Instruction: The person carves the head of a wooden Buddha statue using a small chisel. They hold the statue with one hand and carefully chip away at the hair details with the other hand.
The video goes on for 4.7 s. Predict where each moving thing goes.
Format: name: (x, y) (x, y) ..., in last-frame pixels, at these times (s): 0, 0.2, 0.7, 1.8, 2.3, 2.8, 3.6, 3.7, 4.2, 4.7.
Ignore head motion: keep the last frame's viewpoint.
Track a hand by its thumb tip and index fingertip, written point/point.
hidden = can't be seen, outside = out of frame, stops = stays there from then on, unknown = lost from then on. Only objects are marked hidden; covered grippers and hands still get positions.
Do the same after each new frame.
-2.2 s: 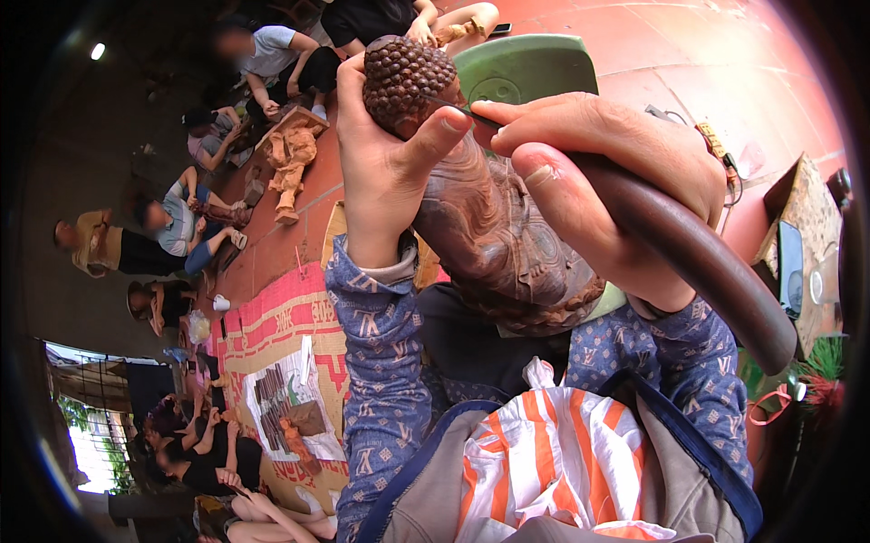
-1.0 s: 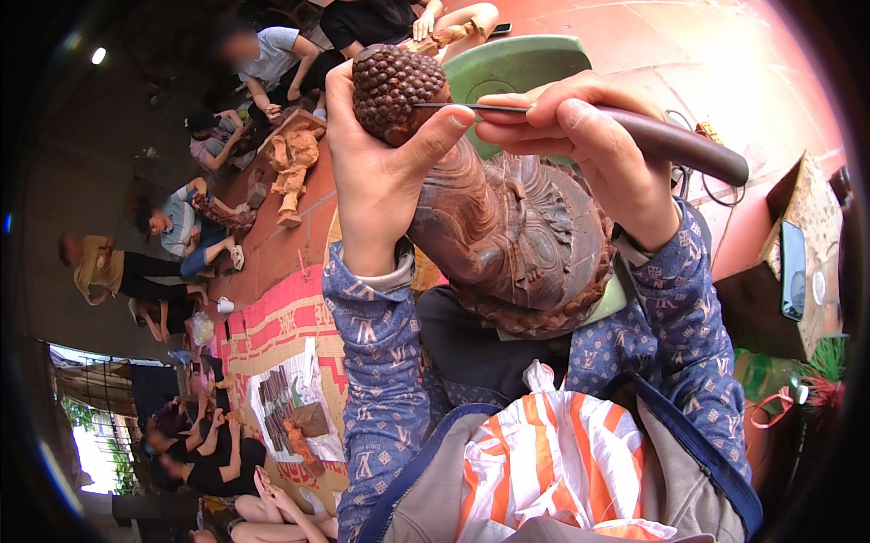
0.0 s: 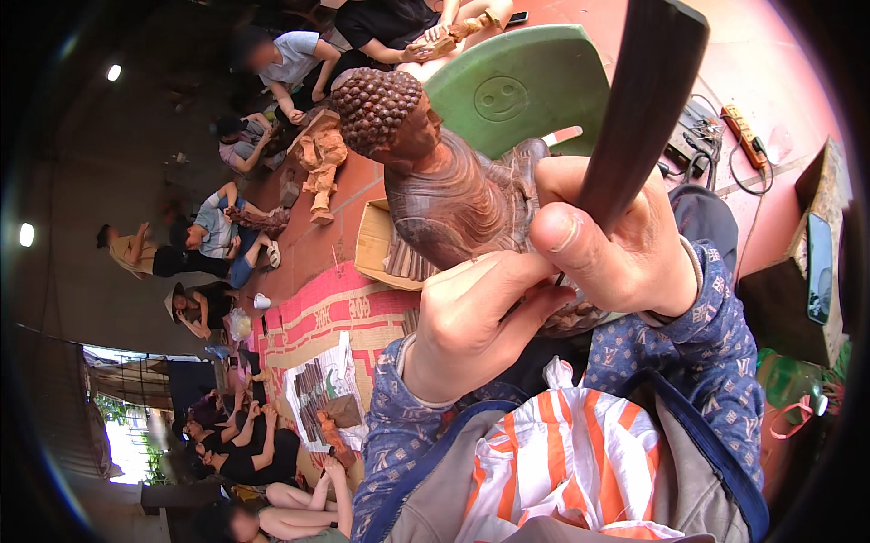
wooden-handled chisel: (618, 170) (479, 180) (251, 263) (200, 177) (206, 180) (218, 164) (227, 138) (229, 159) (208, 203) (237, 233)
dark wooden Buddha statue: (462, 206) (462, 206) (462, 206) (493, 221) (498, 222) (498, 223) (503, 227) stops
left hand: (554, 291)/(554, 265) (534, 274)/(520, 243) (353, 234)/(336, 229) (324, 120)/(296, 130) (328, 125)/(299, 134) (347, 123)/(326, 125) (364, 115)/(353, 120) (367, 117)/(357, 122) (326, 148)/(297, 147) (347, 147)/(320, 144)
right hand: (544, 240)/(587, 241) (512, 269)/(537, 239) (502, 235)/(505, 211) (405, 213)/(396, 116) (407, 215)/(395, 111) (404, 217)/(395, 115) (406, 215)/(395, 114) stops

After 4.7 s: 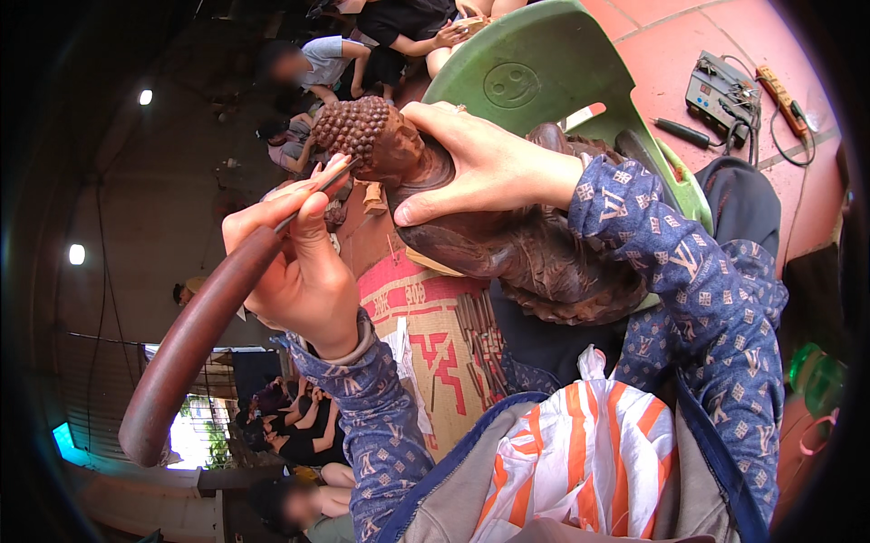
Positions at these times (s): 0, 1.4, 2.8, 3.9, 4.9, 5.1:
wooden-handled chisel: (242, 269) (274, 287) (256, 263) (249, 269) (272, 275) (259, 271)
left hand: (319, 185)/(298, 186) (335, 191)/(307, 198) (326, 176)/(304, 185) (323, 188)/(293, 197) (341, 187)/(312, 195) (339, 199)/(311, 202)

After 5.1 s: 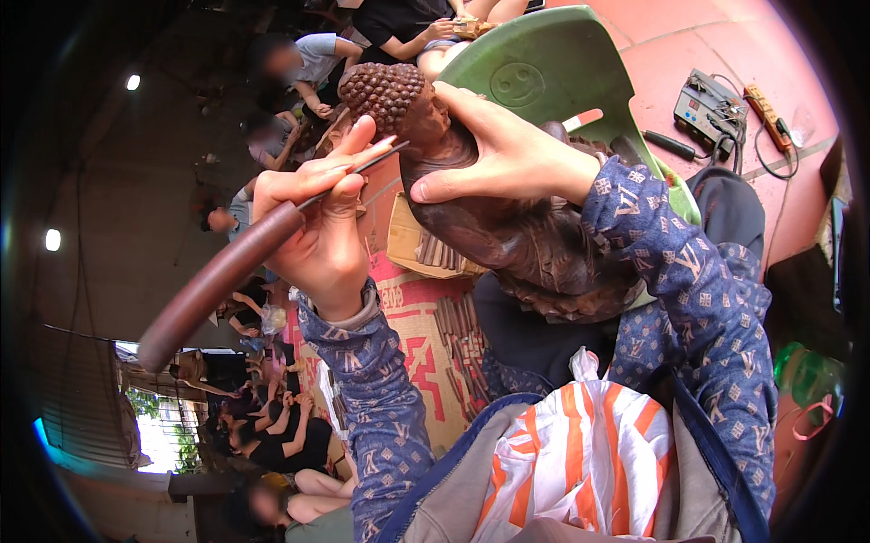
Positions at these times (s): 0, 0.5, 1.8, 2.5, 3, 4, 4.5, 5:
wooden-handled chisel: (258, 244) (339, 194) (596, 164) (597, 158) (595, 185) (591, 198) (586, 201) (562, 242)
dark wooden Buddha statue: (496, 214) (478, 203) (487, 209) (486, 210) (484, 210) (488, 211) (482, 212) (475, 211)
left hand: (359, 169)/(326, 170) (405, 282)/(390, 267) (477, 132)/(388, 63) (476, 125)/(386, 66) (482, 144)/(384, 66) (489, 142)/(381, 65) (479, 138)/(380, 64) (475, 170)/(382, 54)
right hand: (424, 199)/(414, 96) (477, 222)/(474, 93) (572, 146)/(535, 135) (540, 158)/(524, 132) (546, 192)/(530, 160) (532, 198)/(517, 169) (528, 197)/(514, 173) (519, 241)/(508, 212)

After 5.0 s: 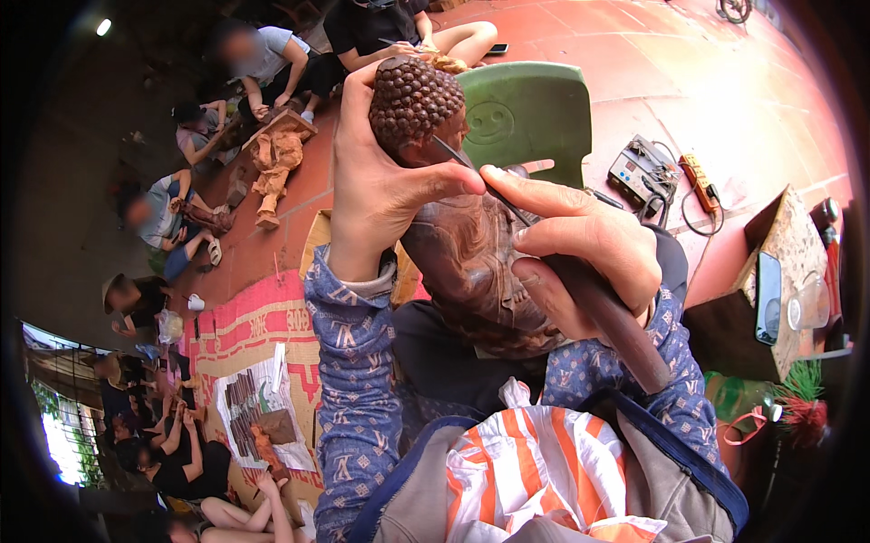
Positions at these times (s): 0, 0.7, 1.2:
wooden-handled chisel: (568, 269) (534, 266) (533, 267)
left hand: (499, 191)/(412, 54) (479, 191)/(413, 55) (475, 172)/(402, 57)
right hand: (520, 266)/(525, 236) (493, 282)/(505, 255) (494, 265)/(507, 248)

